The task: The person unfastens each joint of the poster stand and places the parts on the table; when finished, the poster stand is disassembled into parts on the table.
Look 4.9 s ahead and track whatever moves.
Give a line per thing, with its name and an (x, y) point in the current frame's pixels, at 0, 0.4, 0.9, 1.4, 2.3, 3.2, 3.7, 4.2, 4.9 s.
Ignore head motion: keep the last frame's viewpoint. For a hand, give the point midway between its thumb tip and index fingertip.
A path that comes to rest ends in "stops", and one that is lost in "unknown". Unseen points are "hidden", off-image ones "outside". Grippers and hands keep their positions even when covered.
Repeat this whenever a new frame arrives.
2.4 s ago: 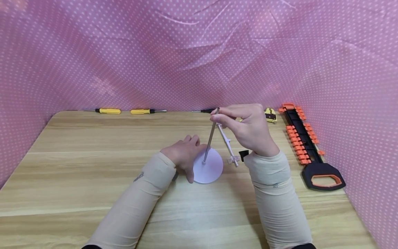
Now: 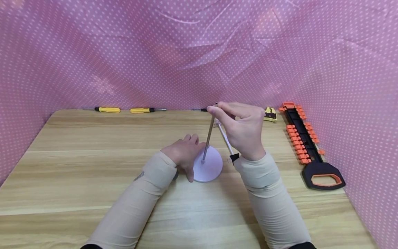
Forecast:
thin metal rod: (210, 133) (210, 134) (210, 133) (246, 120) (240, 129) (245, 131) (244, 134) (245, 137) (245, 143)
right hand: (209, 108) (209, 108) (211, 106) (266, 89) (252, 86) (251, 87) (248, 91) (245, 95) (240, 102)

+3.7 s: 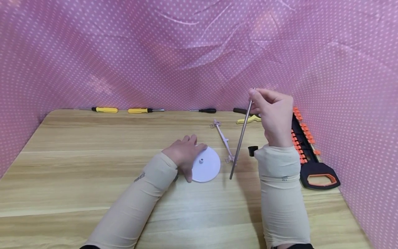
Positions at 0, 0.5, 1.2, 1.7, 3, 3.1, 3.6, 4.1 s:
thin metal rod: (242, 134) (243, 137) (243, 143) (243, 144) (238, 154) (238, 155) (239, 160) (240, 162)
right hand: (246, 92) (243, 95) (238, 103) (238, 104) (233, 120) (232, 121) (230, 128) (230, 131)

